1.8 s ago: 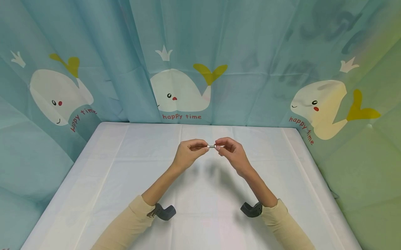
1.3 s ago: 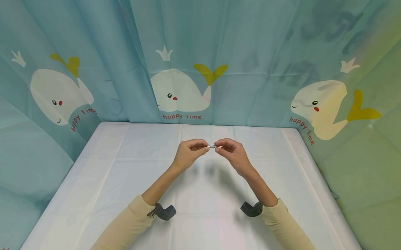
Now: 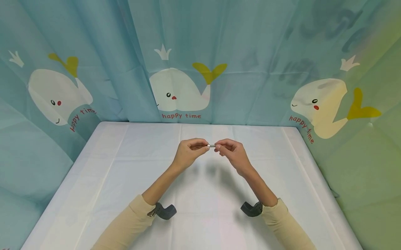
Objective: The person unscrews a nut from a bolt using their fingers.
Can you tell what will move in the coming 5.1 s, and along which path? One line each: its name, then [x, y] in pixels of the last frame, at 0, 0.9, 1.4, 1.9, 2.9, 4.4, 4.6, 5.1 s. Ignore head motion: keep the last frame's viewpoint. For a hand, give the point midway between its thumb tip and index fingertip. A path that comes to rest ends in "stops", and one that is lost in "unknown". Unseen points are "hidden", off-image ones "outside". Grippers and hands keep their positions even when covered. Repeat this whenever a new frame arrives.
silver metal bolt: [211, 146] [211, 146] [212, 146] [210, 147] [208, 157] [205, 163] stops
small metal nut: [216, 146] [216, 146] [216, 146] [216, 148] [219, 156] [220, 164] stops
left hand: [208, 147] [209, 148] [208, 147] [207, 148] [205, 157] [203, 164] stops
right hand: [215, 146] [215, 146] [215, 148] [217, 148] [220, 158] [221, 165] stops

